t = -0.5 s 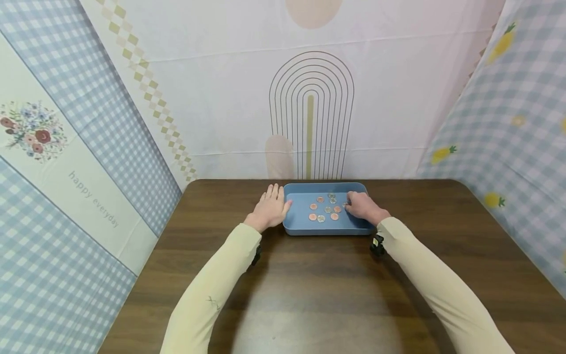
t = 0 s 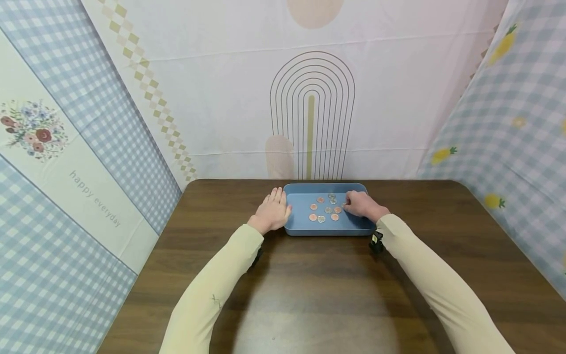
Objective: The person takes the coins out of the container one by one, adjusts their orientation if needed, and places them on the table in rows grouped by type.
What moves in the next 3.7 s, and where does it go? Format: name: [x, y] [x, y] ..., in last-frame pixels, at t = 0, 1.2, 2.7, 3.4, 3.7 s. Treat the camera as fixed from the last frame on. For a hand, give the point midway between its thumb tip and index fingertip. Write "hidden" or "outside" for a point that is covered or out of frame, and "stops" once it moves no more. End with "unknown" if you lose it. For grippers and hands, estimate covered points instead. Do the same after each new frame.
silver coin: [343, 206] [340, 206] [322, 221] [309, 247] [310, 254]
right hand: [347, 207] [344, 204] [327, 222] [313, 246] [314, 252]

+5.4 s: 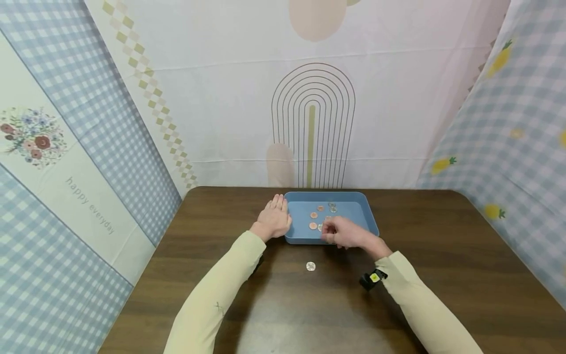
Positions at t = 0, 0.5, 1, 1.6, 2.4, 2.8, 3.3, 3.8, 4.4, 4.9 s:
silver coin: [320, 227] [320, 227] [320, 227] [321, 225] [323, 224] [324, 223] [324, 225] [323, 234] [325, 253] [324, 262]
right hand: [326, 238] [326, 228] [325, 226] [323, 224] [325, 225] [326, 224] [327, 224] [326, 232] [329, 251] [328, 259]

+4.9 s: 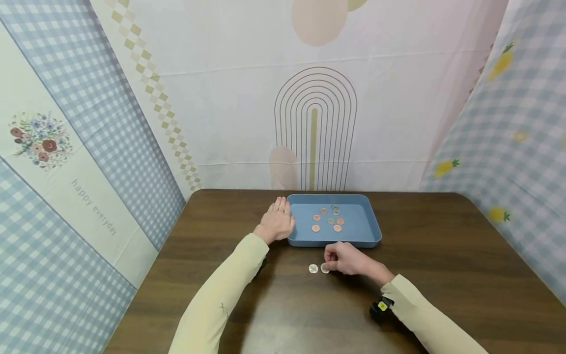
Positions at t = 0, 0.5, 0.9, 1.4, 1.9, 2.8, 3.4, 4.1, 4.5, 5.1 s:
right hand: [328, 266] [328, 266] [330, 255] [330, 239] [330, 229] [334, 219] [334, 216] [335, 213] [336, 215] [336, 224]

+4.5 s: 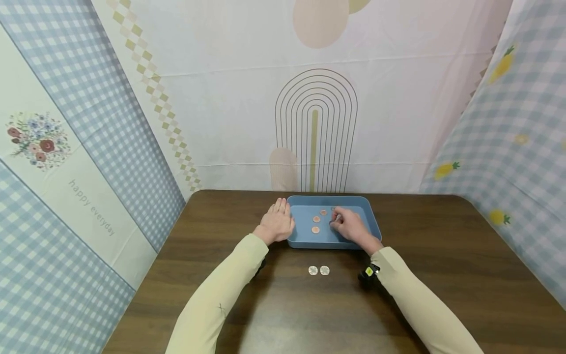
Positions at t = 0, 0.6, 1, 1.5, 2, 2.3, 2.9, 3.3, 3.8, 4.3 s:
silver coin: [333, 223] [333, 232] [333, 244] [331, 264] [332, 276] stops
right hand: [334, 223] [333, 232] [333, 243] [334, 263] [334, 273] [337, 271] [337, 266] [337, 250] [337, 232] [337, 225]

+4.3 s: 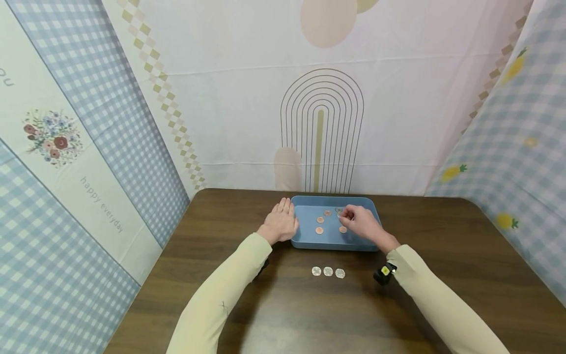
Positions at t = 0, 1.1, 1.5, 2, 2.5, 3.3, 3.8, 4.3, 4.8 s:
silver coin: [341, 214] [341, 211] [340, 211] [341, 211] [340, 215] [341, 217] [338, 222] [340, 230] [345, 238]
right hand: [343, 219] [341, 210] [342, 210] [342, 211] [343, 217] [343, 218] [341, 224] [344, 231] [347, 240]

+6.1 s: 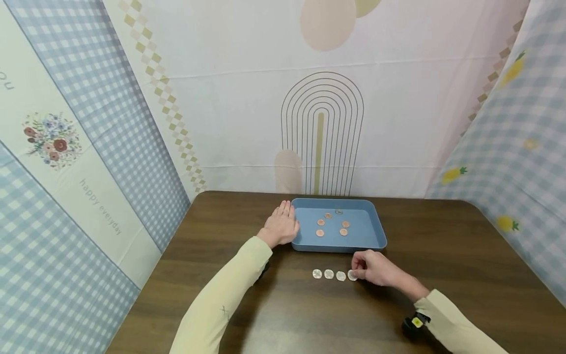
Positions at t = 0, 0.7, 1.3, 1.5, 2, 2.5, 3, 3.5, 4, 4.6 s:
silver coin: [352, 275] [348, 285] stops
silver coin: [339, 211] [339, 211] [339, 211] [339, 211] [339, 211] [339, 211] [339, 211] [339, 219] [340, 218] [339, 223]
right hand: [355, 272] [351, 280] [346, 266] [345, 258] [342, 243] [340, 228] [340, 221] [341, 218] [340, 219] [342, 224]

